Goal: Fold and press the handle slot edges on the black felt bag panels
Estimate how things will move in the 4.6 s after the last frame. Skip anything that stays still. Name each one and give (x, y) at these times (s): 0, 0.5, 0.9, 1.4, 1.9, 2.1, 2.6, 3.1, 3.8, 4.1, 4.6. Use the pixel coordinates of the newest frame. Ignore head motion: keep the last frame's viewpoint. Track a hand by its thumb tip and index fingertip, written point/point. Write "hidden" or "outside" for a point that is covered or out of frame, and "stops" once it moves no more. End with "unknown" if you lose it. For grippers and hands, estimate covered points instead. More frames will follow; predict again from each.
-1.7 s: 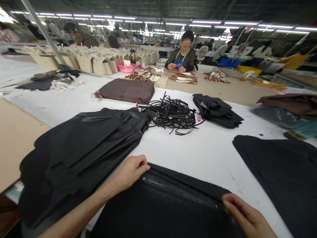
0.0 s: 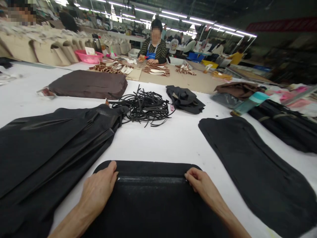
black felt bag panel with handle slot: (151, 204) (155, 201) (154, 202) (150, 203) (147, 204) (151, 204) (150, 204) (149, 204) (148, 207) (148, 211) (151, 212)
left hand: (115, 172)/(115, 174) (111, 186)/(129, 174) (124, 185)/(145, 173) (123, 185)/(145, 172) (118, 186)/(140, 173) (106, 189)/(125, 176) (95, 187)/(111, 172) (132, 209)/(150, 195) (125, 209)/(142, 194) (133, 208)/(142, 196) (163, 184)/(167, 188)
right hand: (186, 174)/(188, 181) (188, 175)/(189, 181) (189, 175)/(193, 180) (160, 186)/(152, 174) (168, 187)/(160, 175) (188, 190)/(179, 177) (196, 179)/(188, 174) (161, 170)/(161, 170) (158, 162)/(159, 165) (160, 161)/(163, 168) (172, 163)/(171, 161)

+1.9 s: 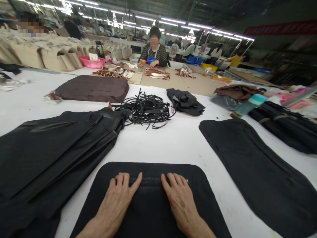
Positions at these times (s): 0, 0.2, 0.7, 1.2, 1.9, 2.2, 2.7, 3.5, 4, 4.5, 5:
black felt bag panel with handle slot: (150, 204) (154, 204) (152, 204) (151, 204) (150, 206) (150, 210) (153, 211) (152, 209) (146, 208) (148, 207) (149, 209)
left hand: (121, 186)/(142, 174) (110, 189)/(128, 177) (99, 187)/(114, 173) (134, 208)/(152, 195) (128, 209)/(144, 194) (135, 207)/(144, 195) (164, 184)/(169, 188) (126, 187)/(135, 188) (132, 183)/(138, 188) (132, 193)/(140, 188) (134, 199)/(145, 184)
right hand: (170, 188)/(161, 175) (189, 190)/(180, 178) (196, 180)/(189, 174) (162, 171)/(162, 171) (160, 162)/(160, 166) (162, 161)/(165, 168) (173, 163)/(172, 162) (180, 185)/(179, 189) (152, 185)/(148, 186) (154, 190)/(148, 185) (169, 190)/(162, 185)

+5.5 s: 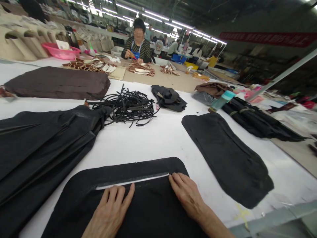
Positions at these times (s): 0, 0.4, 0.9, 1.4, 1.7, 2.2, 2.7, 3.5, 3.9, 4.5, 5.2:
black felt bag panel with handle slot: (136, 206) (132, 207) (128, 206) (130, 204) (130, 208) (131, 208) (126, 207) (128, 205) (130, 206) (130, 204) (132, 204)
left hand: (115, 204)/(132, 185) (118, 202)/(129, 184) (74, 217)/(92, 199) (75, 218)/(94, 195) (69, 215)/(95, 190) (68, 215)/(97, 192) (90, 190)/(100, 190) (96, 185)/(101, 188) (95, 184)/(101, 186) (96, 181)/(101, 185) (104, 190)/(112, 182)
right hand: (177, 183)/(169, 178) (146, 191)/(135, 187) (123, 193)/(112, 193) (109, 200)/(93, 193) (104, 207)/(92, 191) (168, 192)/(155, 183) (113, 186)/(108, 190) (110, 185)/(108, 184) (142, 175)/(139, 177) (144, 171)/(143, 177) (144, 169)/(144, 174)

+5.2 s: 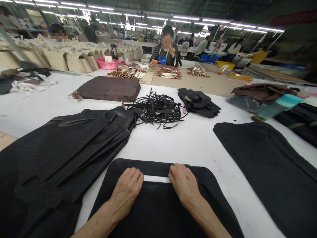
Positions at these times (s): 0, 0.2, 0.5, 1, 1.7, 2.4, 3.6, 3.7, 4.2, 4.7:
black felt bag panel with handle slot: (161, 204) (159, 203) (158, 204) (158, 204) (162, 203) (160, 200) (161, 203) (161, 204) (155, 203) (156, 202)
left hand: (137, 181)/(143, 177) (136, 187)/(144, 175) (145, 187)/(158, 174) (134, 183)/(144, 173) (155, 186)/(164, 177) (166, 185)/(182, 178) (141, 188)/(154, 176) (138, 197)/(153, 182) (125, 200)/(136, 187) (124, 203)/(135, 189)
right hand: (172, 172)/(172, 178) (173, 172)/(172, 177) (173, 172)/(172, 177) (173, 173)/(172, 177) (191, 178)/(191, 183) (193, 176)/(191, 178) (200, 178)/(199, 182) (199, 177)/(197, 179) (134, 173)/(133, 176) (131, 173)/(136, 172)

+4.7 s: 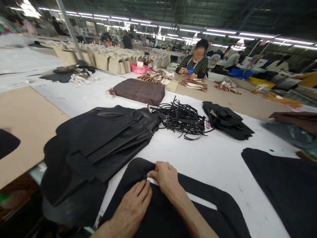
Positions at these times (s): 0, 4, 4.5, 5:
black felt bag panel: hidden hidden (199, 169) (193, 184)

